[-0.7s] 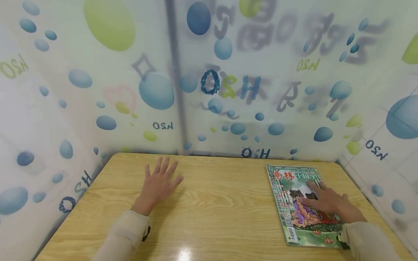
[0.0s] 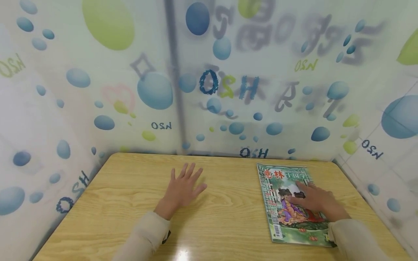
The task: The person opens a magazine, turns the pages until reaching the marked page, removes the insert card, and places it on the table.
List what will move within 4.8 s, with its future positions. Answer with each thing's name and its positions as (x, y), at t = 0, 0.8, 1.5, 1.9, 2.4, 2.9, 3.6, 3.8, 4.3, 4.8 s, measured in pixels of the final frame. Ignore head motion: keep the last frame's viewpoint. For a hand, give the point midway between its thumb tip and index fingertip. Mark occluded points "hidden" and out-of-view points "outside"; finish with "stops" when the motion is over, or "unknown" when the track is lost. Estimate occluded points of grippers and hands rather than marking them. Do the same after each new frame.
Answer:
illustrated magazine with green cover: (293, 203) (282, 202) (266, 201) (257, 202) (247, 202) (239, 201) (228, 199) stops
left hand: (200, 177) (216, 183) (228, 187) (235, 195) (231, 201) (221, 201) (210, 199) (208, 199) (207, 198) (220, 213)
right hand: (290, 190) (278, 190) (263, 190) (254, 190) (245, 189) (240, 191) (244, 209) (246, 214) unknown

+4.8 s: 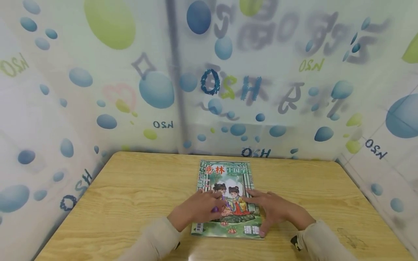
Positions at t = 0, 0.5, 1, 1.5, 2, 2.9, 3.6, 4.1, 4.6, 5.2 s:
illustrated magazine with green cover: (227, 197) (227, 198) (227, 198) (227, 198) (226, 199) (221, 196) (213, 196) (210, 197) stops
left hand: (220, 212) (230, 222) (230, 222) (230, 207) (216, 199) (207, 201) (199, 200) (197, 202) (200, 203) (203, 205)
right hand: (246, 214) (245, 212) (247, 208) (252, 191) (250, 203) (247, 216) (246, 216) unknown

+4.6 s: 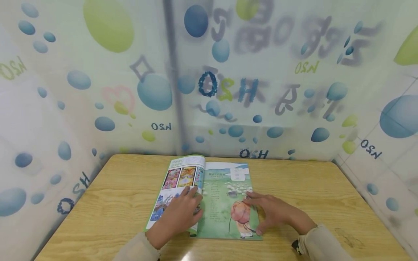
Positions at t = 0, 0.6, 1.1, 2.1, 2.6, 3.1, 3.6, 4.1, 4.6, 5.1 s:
left hand: (198, 204) (202, 206) (205, 215) (202, 213) (204, 207) (208, 206) (206, 212) (203, 216) (200, 217) (199, 213)
right hand: (245, 216) (244, 215) (242, 210) (243, 200) (249, 191) (249, 199) (244, 216) stops

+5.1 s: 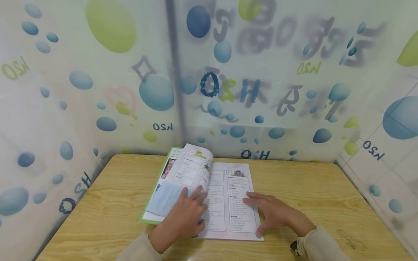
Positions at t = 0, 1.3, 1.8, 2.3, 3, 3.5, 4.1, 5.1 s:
left hand: (200, 214) (199, 209) (202, 209) (205, 216) (211, 207) (215, 210) (208, 212) (198, 214)

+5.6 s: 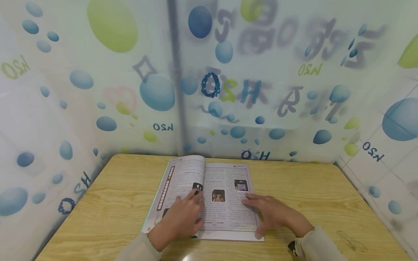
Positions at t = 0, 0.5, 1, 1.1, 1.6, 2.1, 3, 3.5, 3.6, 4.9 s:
left hand: (198, 212) (198, 213) (202, 214) (204, 217) (204, 221) (203, 216) (217, 216) (209, 216) (209, 216) (200, 211)
right hand: (245, 218) (244, 218) (243, 216) (242, 214) (240, 208) (245, 204) (251, 188) (246, 216) stops

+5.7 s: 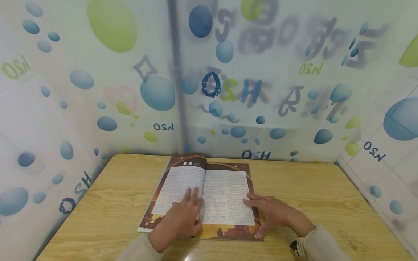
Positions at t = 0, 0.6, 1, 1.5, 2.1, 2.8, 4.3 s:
left hand: (197, 210) (197, 209) (204, 214) (204, 218) (218, 214) (212, 217) (197, 216)
right hand: (246, 218) (245, 216) (243, 213) (242, 208) (244, 201) (246, 187) (244, 217)

